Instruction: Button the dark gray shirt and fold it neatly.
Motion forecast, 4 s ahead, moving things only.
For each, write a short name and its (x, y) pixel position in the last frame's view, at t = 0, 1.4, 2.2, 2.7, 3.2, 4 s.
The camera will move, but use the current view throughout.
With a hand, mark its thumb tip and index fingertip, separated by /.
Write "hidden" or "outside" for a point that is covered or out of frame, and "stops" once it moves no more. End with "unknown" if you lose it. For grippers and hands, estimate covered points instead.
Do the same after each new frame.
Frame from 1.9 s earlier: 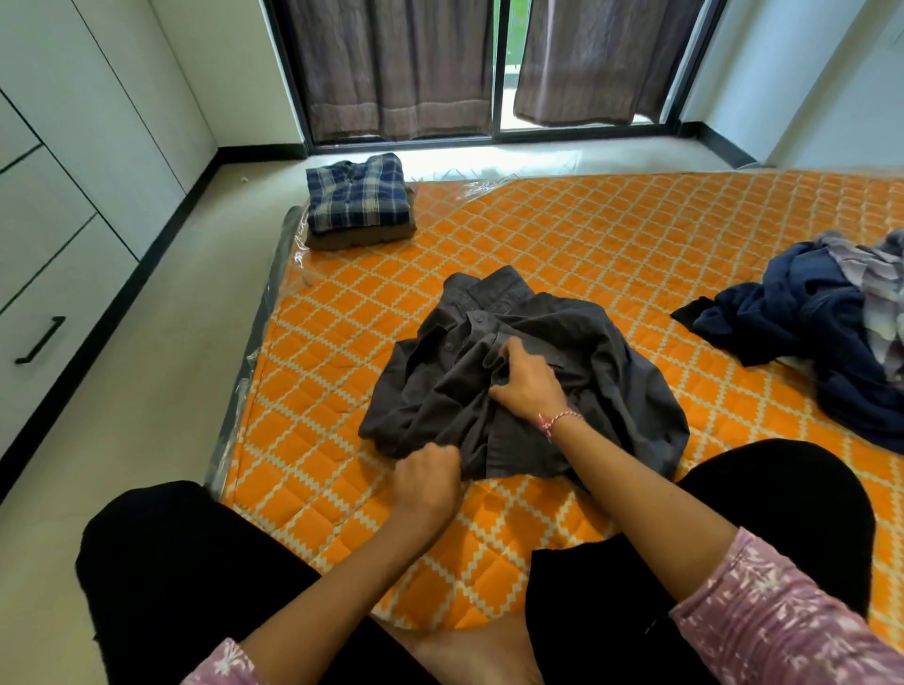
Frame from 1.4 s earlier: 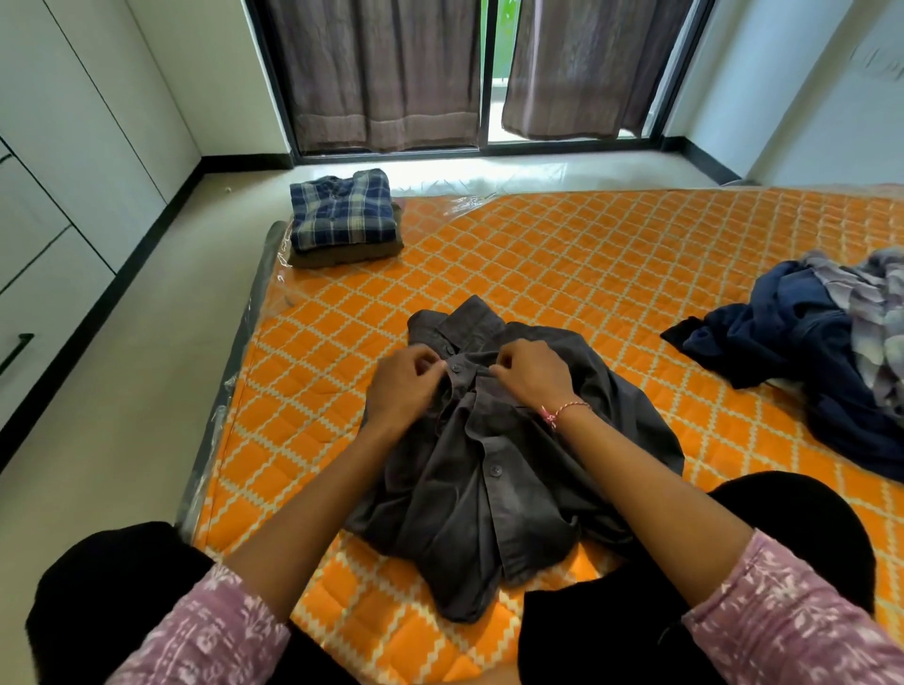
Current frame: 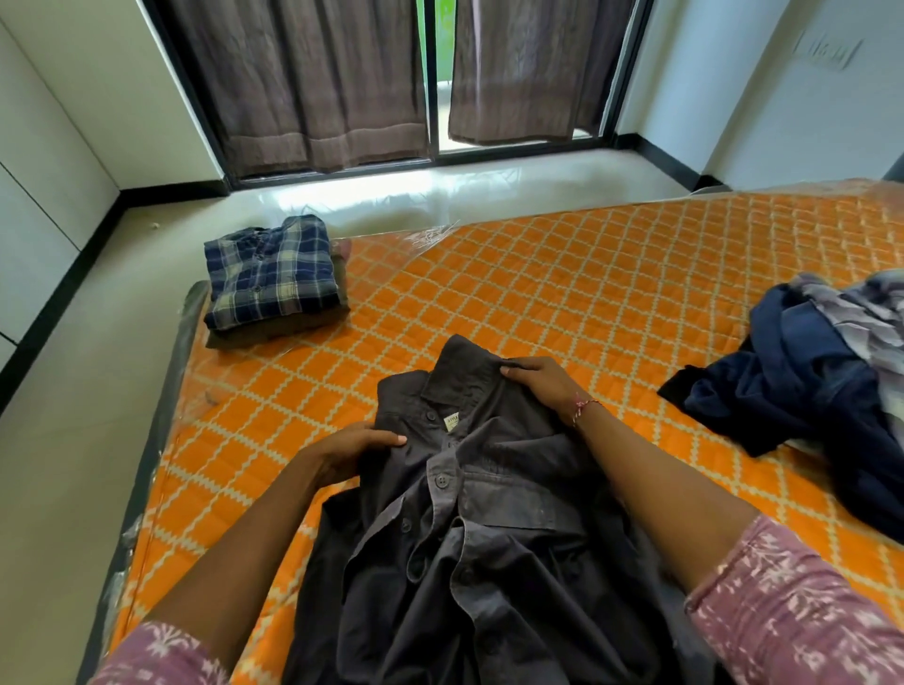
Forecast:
dark gray shirt: (487, 565) (527, 327) (526, 337) (550, 257) (546, 302) (539, 188)
left hand: (406, 447)/(411, 446) (357, 57)/(328, 74) (376, 57)/(406, 55) outside (355, 61)/(356, 73) outside
right hand: (502, 369)/(495, 369) (802, 3)/(751, 13) (736, 34)/(755, 50) outside outside/(801, 27) outside

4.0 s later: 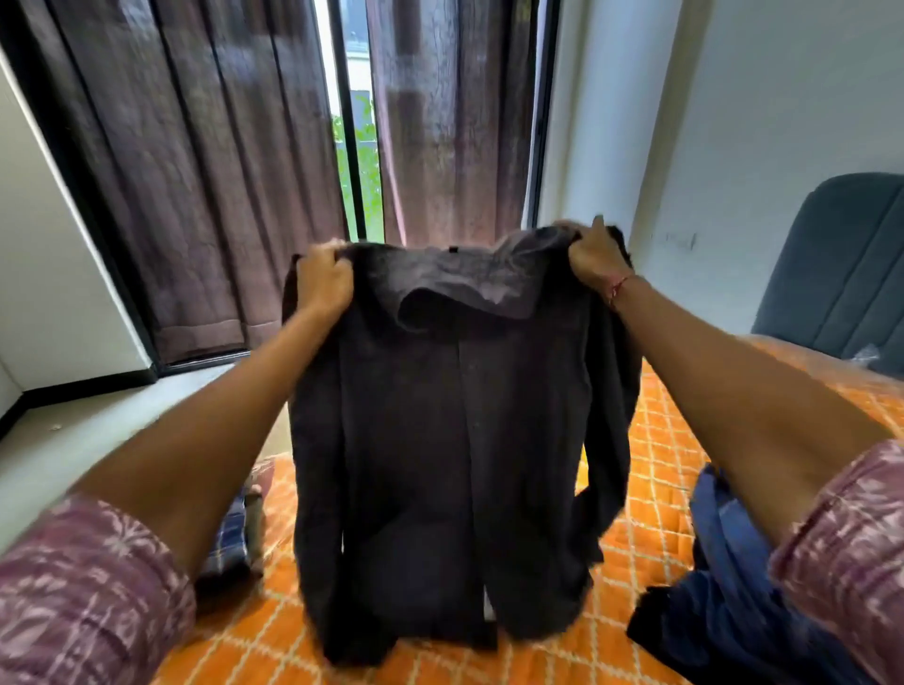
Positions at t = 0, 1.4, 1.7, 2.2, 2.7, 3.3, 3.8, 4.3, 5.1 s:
dark gray shirt: (459, 445) (464, 633) (472, 681) outside outside (472, 683) (459, 662) (461, 640) (466, 670)
left hand: (339, 262)/(352, 255) outside outside outside outside (350, 529)/(355, 553) (363, 519)/(364, 512) (352, 468)/(347, 462) (512, 549)/(483, 535)
right hand: (582, 248)/(562, 220) outside outside outside outside (463, 539)/(471, 522) (435, 531)/(467, 495) (445, 501)/(468, 460) (542, 505)/(539, 519)

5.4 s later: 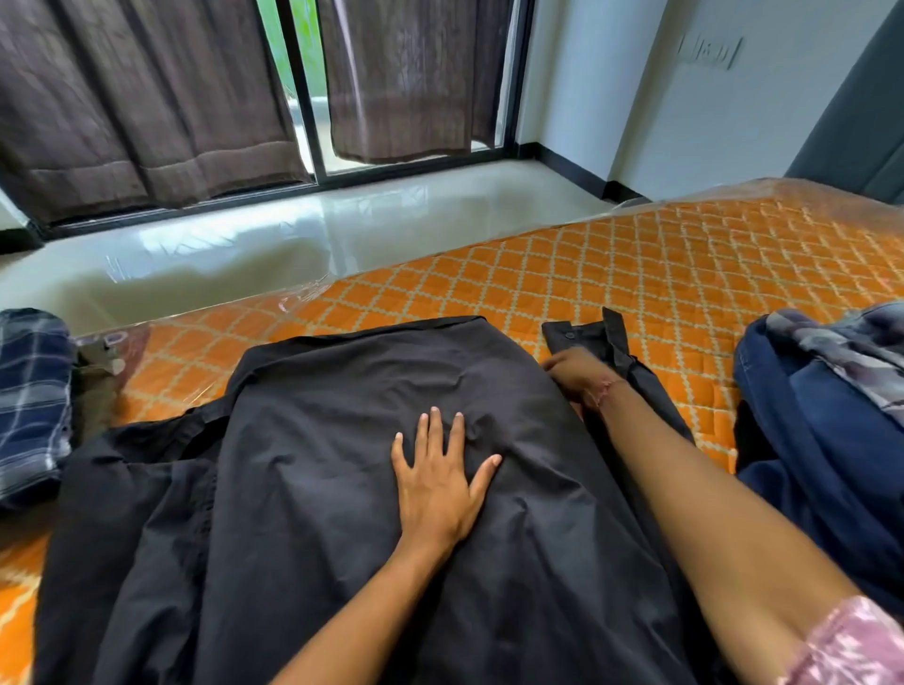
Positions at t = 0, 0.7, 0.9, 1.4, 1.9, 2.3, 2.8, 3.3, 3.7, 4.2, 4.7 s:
dark gray shirt: (431, 586) (435, 592) (437, 598) (436, 563) (441, 576) (447, 639) outside outside outside outside outside
left hand: (492, 445)/(460, 443) (435, 377)/(436, 388) (413, 386)/(423, 392) (502, 437)/(459, 386) (504, 446)/(460, 392) (579, 537)/(535, 498) outside/(336, 674) outside outside outside outside
right hand: (539, 376)/(524, 386) (482, 399)/(515, 347) (494, 381)/(494, 352) (575, 316)/(598, 325) (604, 364)/(605, 383) (604, 564)/(608, 512) outside/(564, 650) outside outside outside/(39, 608) (184, 509)/(165, 469)

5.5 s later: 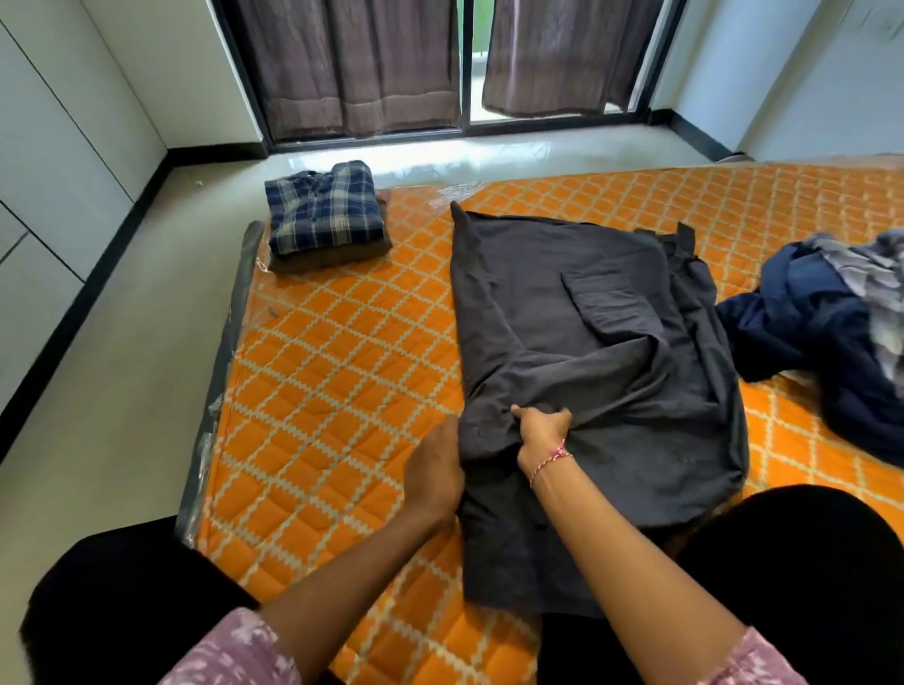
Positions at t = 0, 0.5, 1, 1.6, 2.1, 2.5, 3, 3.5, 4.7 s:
dark gray shirt: (593, 388) (542, 376) (537, 389) (546, 400) (548, 360) (564, 344) (561, 343) (562, 355) (569, 361)
left hand: (437, 436)/(442, 415) (387, 512)/(397, 455) (414, 451)/(395, 445) (412, 379)/(407, 387) (438, 289)/(437, 280) (480, 251)/(478, 268) (483, 249)/(482, 259) (478, 245)/(478, 251) (502, 288)/(485, 263)
right hand: (502, 405)/(550, 405) (523, 414)/(557, 374) (407, 525)/(415, 428) (467, 340)/(465, 342) (429, 260)/(445, 260) (515, 245)/(501, 263) (508, 236)/(503, 236) (526, 247)/(521, 236) (532, 293)/(531, 295)

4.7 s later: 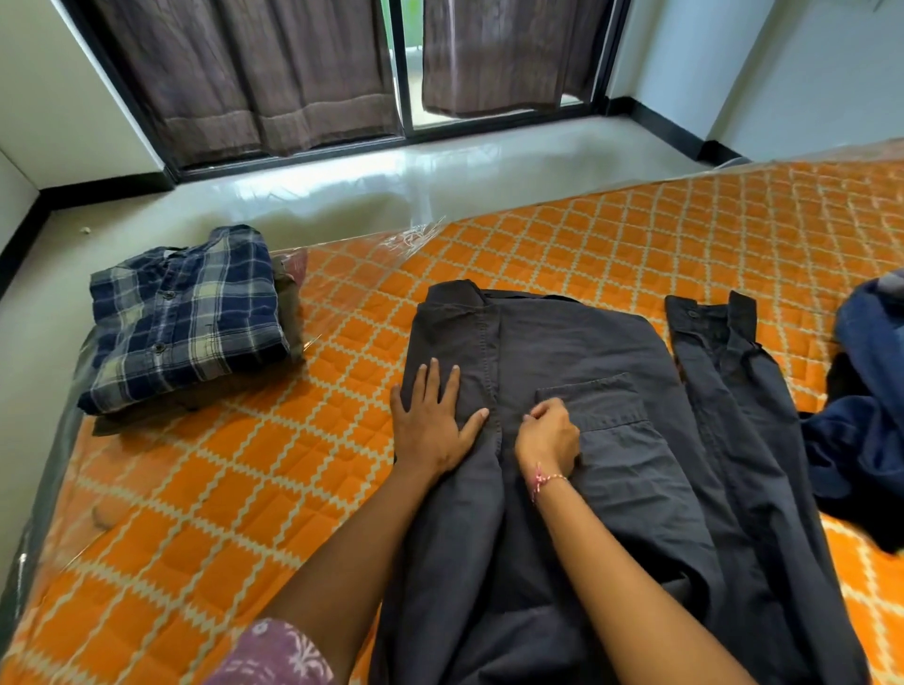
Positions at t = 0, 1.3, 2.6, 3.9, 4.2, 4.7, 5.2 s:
dark gray shirt: (600, 530) outside outside outside outside (604, 651) (647, 652)
left hand: (482, 407)/(451, 364) (495, 664)/(434, 581) outside outside outside (773, 656)/(761, 600) outside
right hand: (527, 414)/(525, 413) outside/(653, 660) (631, 667)/(658, 579) outside outside outside outside

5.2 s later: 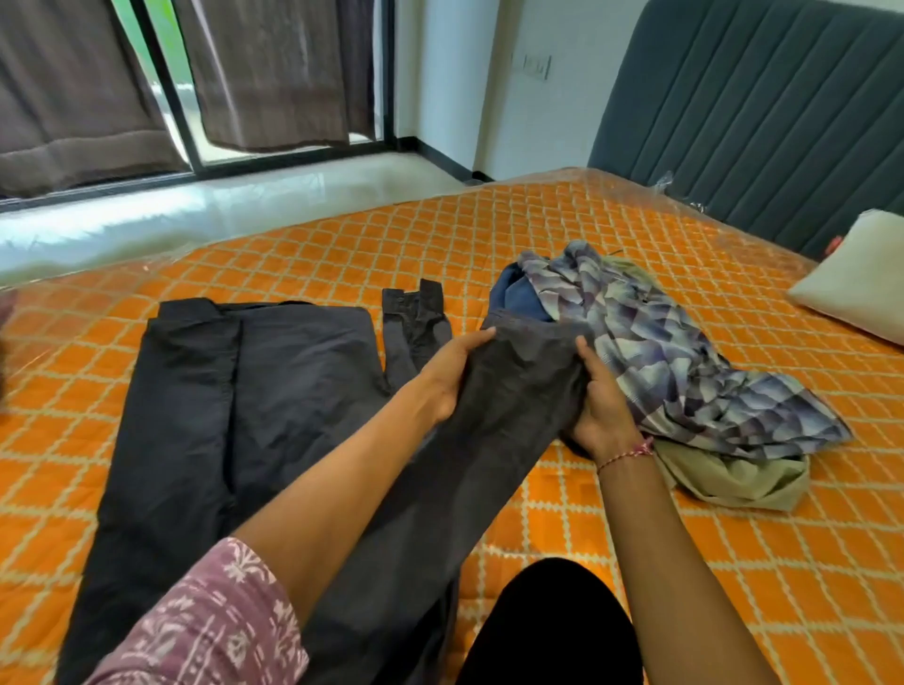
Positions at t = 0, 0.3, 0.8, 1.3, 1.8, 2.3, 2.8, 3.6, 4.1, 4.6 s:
dark gray shirt: (282, 523) (287, 511) (292, 516) (293, 521) (300, 474) (313, 458) (312, 461) (283, 574) (262, 609) (266, 598)
left hand: (499, 335)/(518, 345) (512, 338)/(517, 318) (507, 426)/(479, 365) (406, 316)/(420, 305) (185, 348)/(209, 360) (191, 359)/(195, 349) (187, 356)/(170, 355) (199, 587)/(189, 608) outside/(186, 653) (132, 683)/outside
right hand: (571, 336)/(540, 343) (538, 358)/(540, 362) (555, 372)/(542, 364) (442, 293)/(442, 288) (246, 342)/(240, 343) (258, 325)/(262, 328) (206, 362)/(225, 335) outside/(223, 667) outside (272, 576)/(319, 522)

